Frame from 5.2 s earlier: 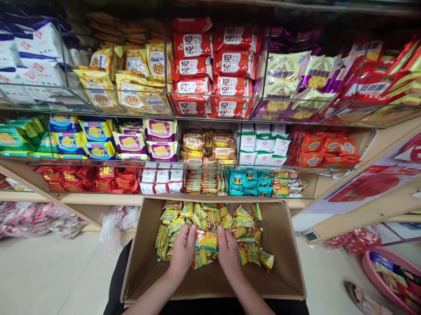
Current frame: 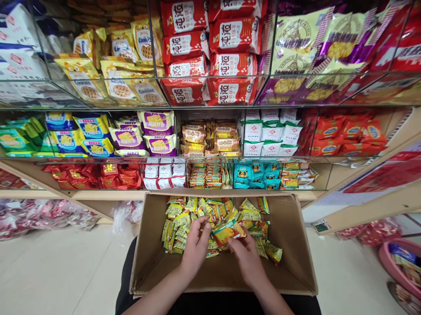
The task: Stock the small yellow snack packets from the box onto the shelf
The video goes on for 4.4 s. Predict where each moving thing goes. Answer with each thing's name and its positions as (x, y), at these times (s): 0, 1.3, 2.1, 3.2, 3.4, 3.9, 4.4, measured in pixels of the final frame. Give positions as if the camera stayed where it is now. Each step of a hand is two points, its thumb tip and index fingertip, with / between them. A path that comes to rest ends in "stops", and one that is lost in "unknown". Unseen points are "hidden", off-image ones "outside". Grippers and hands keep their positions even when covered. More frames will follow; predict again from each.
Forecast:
small yellow snack packet: hidden hidden hidden (200, 210) (213, 220) (217, 236) (228, 227)
left hand: (211, 225)/(212, 219) (169, 180)/(168, 187) (170, 181)/(168, 188) (165, 184)/(168, 181) (186, 214)/(188, 200) (209, 213)/(210, 222) (213, 204)/(217, 219)
right hand: (227, 238)/(227, 228) (198, 168)/(202, 169) (198, 172)/(200, 170) (202, 210)/(203, 217) (222, 217)/(222, 229) (231, 222)/(227, 231) (239, 232)/(234, 222)

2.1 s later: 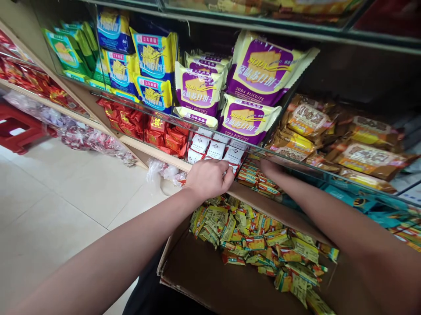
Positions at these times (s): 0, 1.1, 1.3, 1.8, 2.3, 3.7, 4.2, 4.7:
small yellow snack packet: hidden (246, 212) (271, 245) (293, 292) outside (279, 186) hidden hidden
left hand: (231, 169)/(221, 174) (228, 174)/(228, 168) (253, 238)/(259, 216) (301, 264)/(284, 265) (319, 258)/(306, 274) (234, 170)/(222, 176) (229, 172)/(222, 175) (229, 171)/(222, 176)
right hand: (251, 159)/(253, 157) (250, 215)/(246, 221) (290, 252)/(279, 261) (321, 284)/(300, 282) outside (283, 192)/(287, 186) unknown

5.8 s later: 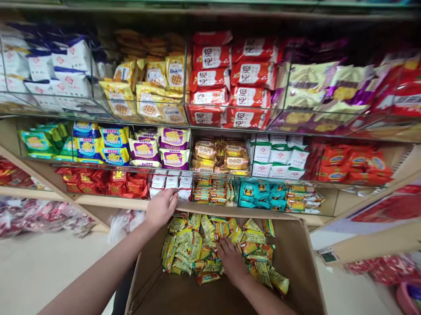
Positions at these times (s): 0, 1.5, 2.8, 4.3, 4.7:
small yellow snack packet: hidden (232, 247) (210, 189) hidden hidden
left hand: (178, 197)/(178, 196) (221, 230)/(225, 244) (178, 193)/(173, 202) (178, 194)/(179, 196) (183, 261)/(193, 255)
right hand: (226, 257)/(215, 244) (245, 235)/(246, 251) (213, 191)/(213, 188) unknown

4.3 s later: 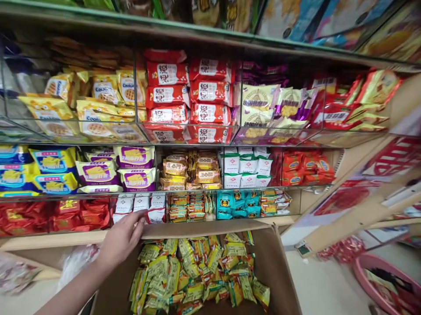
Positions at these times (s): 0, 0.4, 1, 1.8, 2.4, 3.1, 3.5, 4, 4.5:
small yellow snack packet: hidden hidden (240, 280) (219, 281) (213, 245) hidden hidden hidden hidden
left hand: (146, 223)/(149, 223) (152, 309)/(165, 296) (204, 286)/(204, 260) (207, 259)/(204, 277) (167, 238)/(168, 244) (147, 218)/(145, 227) (147, 220)/(146, 227) stops

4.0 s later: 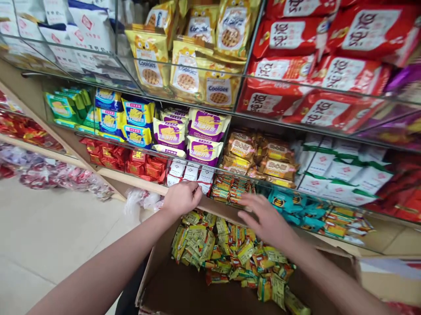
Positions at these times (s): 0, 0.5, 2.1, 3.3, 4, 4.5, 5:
small yellow snack packet: hidden hidden (271, 268) (270, 249) (266, 278) (256, 272) (235, 193)
left hand: (201, 188)/(195, 194) (199, 189)/(195, 192) (266, 244)/(262, 252) (283, 291)/(273, 290) (269, 253)/(259, 268) (257, 290)/(263, 277) (204, 185)/(200, 186)
right hand: (239, 215)/(236, 207) (249, 257)/(242, 253) (298, 266)/(287, 274) (283, 271)/(273, 267) (272, 288)/(266, 273) (262, 284)/(258, 254) (238, 198)/(240, 194)

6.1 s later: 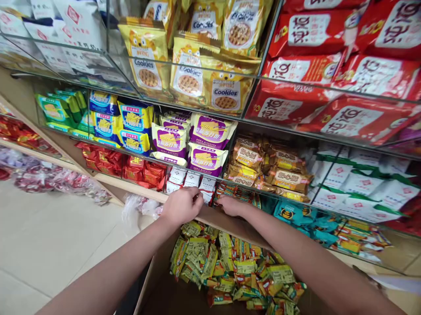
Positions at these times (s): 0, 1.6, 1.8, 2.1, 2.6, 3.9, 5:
small yellow snack packet: hidden hidden (284, 293) (274, 291) outside (294, 301) (258, 222)
right hand: (224, 209)/(217, 210) (296, 294)/(295, 281) (285, 295)/(287, 286) (288, 304)/(278, 288) (342, 304)/outside outside/(301, 302) (269, 222)/(267, 220)

